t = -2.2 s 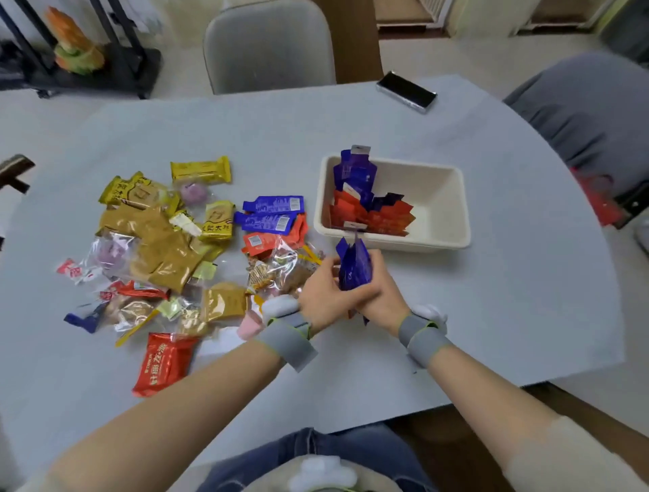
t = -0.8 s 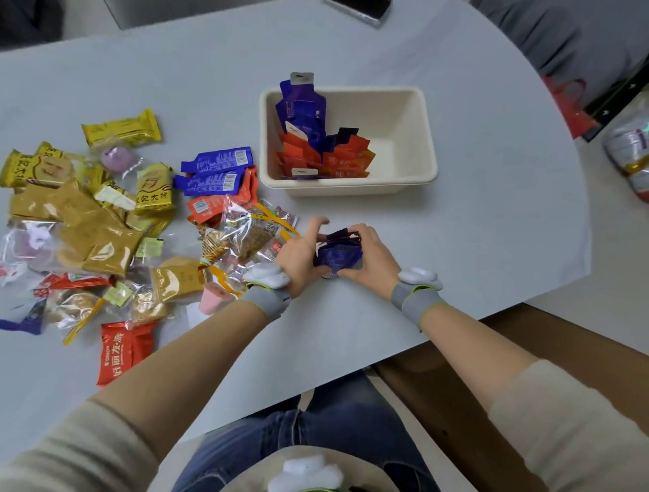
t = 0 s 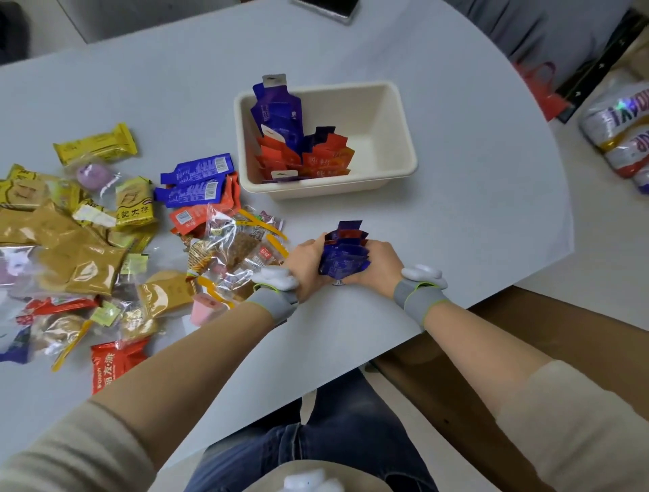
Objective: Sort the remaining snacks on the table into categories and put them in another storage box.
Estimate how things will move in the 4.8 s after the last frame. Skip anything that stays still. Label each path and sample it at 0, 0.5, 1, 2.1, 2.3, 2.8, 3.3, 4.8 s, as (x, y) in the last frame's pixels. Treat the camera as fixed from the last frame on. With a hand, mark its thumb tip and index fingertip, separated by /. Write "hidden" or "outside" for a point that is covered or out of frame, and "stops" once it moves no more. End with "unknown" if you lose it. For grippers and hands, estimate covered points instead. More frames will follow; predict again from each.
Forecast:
stack of dark blue pouches: (344, 252) (391, 95) (349, 98) (326, 127) (323, 129) stops
left hand: (343, 274)/(336, 243) (374, 133)/(371, 88) (345, 116)/(335, 92) (317, 98)/(324, 101) (305, 105)/(313, 105) (300, 118)/(295, 116) (273, 95)/(274, 107) (276, 135)/(268, 133)
right hand: (336, 279)/(341, 258) (372, 139)/(386, 122) (347, 121)/(353, 107) (332, 143)/(335, 143) (335, 145)/(331, 140) (325, 158)/(326, 149) (325, 154)/(328, 141) (332, 149)/(335, 150)

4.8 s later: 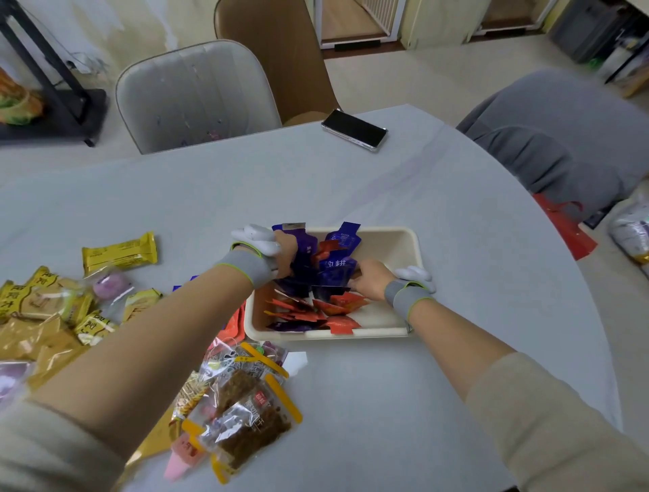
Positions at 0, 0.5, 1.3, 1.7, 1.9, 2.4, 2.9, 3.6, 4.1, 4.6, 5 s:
stack of dark blue pouches: (336, 259) (327, 268) (327, 274) (327, 273) (323, 276) (316, 269) stops
pair of blue pouches: (191, 292) (191, 292) (191, 292) (191, 292) (191, 292) (191, 292) (182, 307) (192, 284) (185, 240) (198, 219) (241, 258)
bunch of red pouches: hidden hidden hidden hidden hidden (210, 340) (197, 341) (218, 323) (204, 309) (114, 278) (216, 275)
left hand: (289, 271)/(282, 267) (326, 243)/(323, 239) (328, 251)/(324, 243) (326, 257)/(324, 246) (319, 254)/(319, 240) (189, 265)/(188, 253) (185, 340)/(174, 330) (211, 358)/(212, 318) (215, 341)/(198, 312) (152, 272)/(170, 258) (251, 262)/(269, 262)
right hand: (345, 283)/(349, 281) (341, 272)/(334, 266) (355, 275)/(355, 294) (338, 271)/(331, 295) (359, 271)/(353, 296) (246, 206)/(249, 225) (183, 333)/(204, 284) (217, 298)/(217, 278) (195, 254)/(198, 248) (196, 228)/(195, 225) (235, 218)/(207, 243)

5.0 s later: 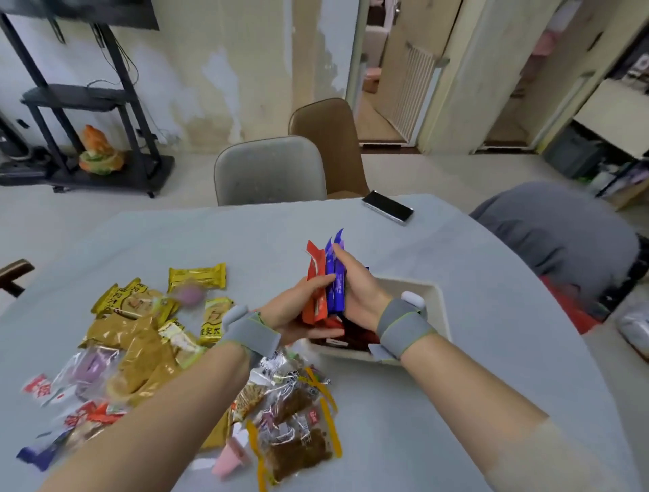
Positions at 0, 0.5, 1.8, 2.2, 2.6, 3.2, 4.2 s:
pair of blue pouches: (336, 272) (402, 232) (406, 220) (425, 235) (418, 262) (408, 298) (416, 300)
bunch of red pouches: (315, 282) (381, 239) (393, 224) (414, 248) (409, 286) (401, 315) (405, 315)
left hand: (339, 277)/(344, 283) (405, 290)/(385, 244) (427, 235)/(396, 237) (440, 262)/(410, 256) (420, 284)/(412, 249) (416, 303)/(409, 275) (418, 302)/(403, 287)
right hand: (329, 248)/(306, 263) (362, 236)/(367, 239) (387, 274)/(393, 247) (406, 269)/(403, 260) (404, 308)/(406, 289) (395, 323)/(411, 313) (395, 336)/(395, 336)

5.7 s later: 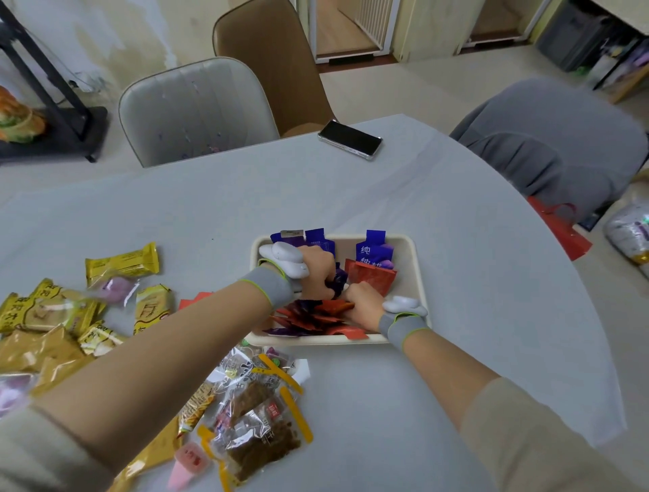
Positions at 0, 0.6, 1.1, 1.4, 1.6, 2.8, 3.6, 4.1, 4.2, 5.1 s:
clear snack bags with yellow edges: (258, 434) (258, 434) (258, 434) (258, 434) (258, 434) (258, 434) (248, 435) (261, 418) (264, 417) (263, 391)
left hand: (333, 286)/(313, 288) (327, 267)/(335, 268) unknown
right hand: (339, 305)/(346, 318) (330, 309)/(335, 300) unknown

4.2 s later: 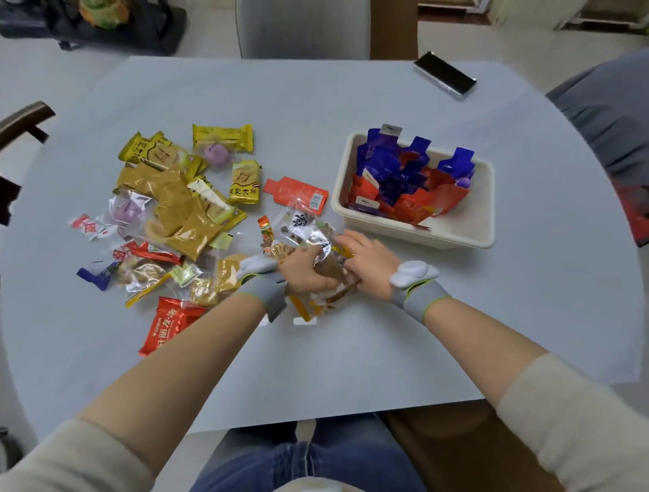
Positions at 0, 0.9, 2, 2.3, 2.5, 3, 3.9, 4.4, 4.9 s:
clear snack bags with yellow edges: (327, 284) (339, 255) (362, 280) (356, 287) (355, 287) (365, 239) (391, 130) (466, 149) (552, 136)
clear snack bag with black lettering: (301, 225) (301, 225) (310, 230) (311, 245) (305, 251) (264, 206) (369, 164) (444, 169) (546, 135)
left hand: (336, 283)/(324, 250) (341, 254)/(331, 268) (304, 238)/(300, 218) (317, 255)/(321, 230) (309, 262)/(313, 231) (289, 210)/(274, 190) (371, 134)/(394, 149) (431, 158)/(453, 173) (575, 65)/(542, 118)
right hand: (355, 274)/(350, 272) (344, 266)/(338, 261) (387, 282)/(380, 267) (383, 284)/(370, 258) (375, 290)/(372, 266) (377, 261)/(374, 230) (408, 161)/(401, 115) (419, 205)/(444, 159) (508, 165)/(507, 151)

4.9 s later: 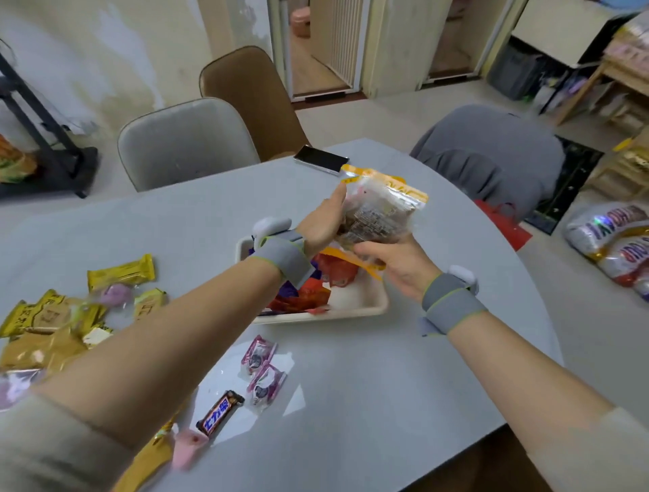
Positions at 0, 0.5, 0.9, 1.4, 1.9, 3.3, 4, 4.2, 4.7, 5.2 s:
clear snack bags with yellow edges: (380, 215) (379, 210) (354, 214) (356, 228) (366, 230) (331, 261) (341, 273) (347, 285) stops
clear snack bag with black lettering: (369, 221) (350, 206) (343, 221) (351, 241) (361, 241) (333, 274) (340, 280) (345, 289) (345, 297) (348, 296)
left hand: (357, 174)/(366, 205) (366, 211)/(352, 213) (359, 243)/(338, 218) (359, 267)/(338, 237) (361, 270)/(350, 240) (294, 270)/(294, 275) (327, 296)/(321, 268) (340, 299)/(337, 277) (340, 302)/(335, 274) (347, 303)/(340, 282)
right hand: (350, 252)/(351, 237) (364, 209)/(370, 202) (363, 197)/(364, 207) (340, 257)/(348, 227) (351, 265)/(357, 233) (337, 294)/(334, 255) (351, 297)/(341, 267) (353, 299)/(344, 277) (351, 301)/(347, 275) (353, 299)/(351, 278)

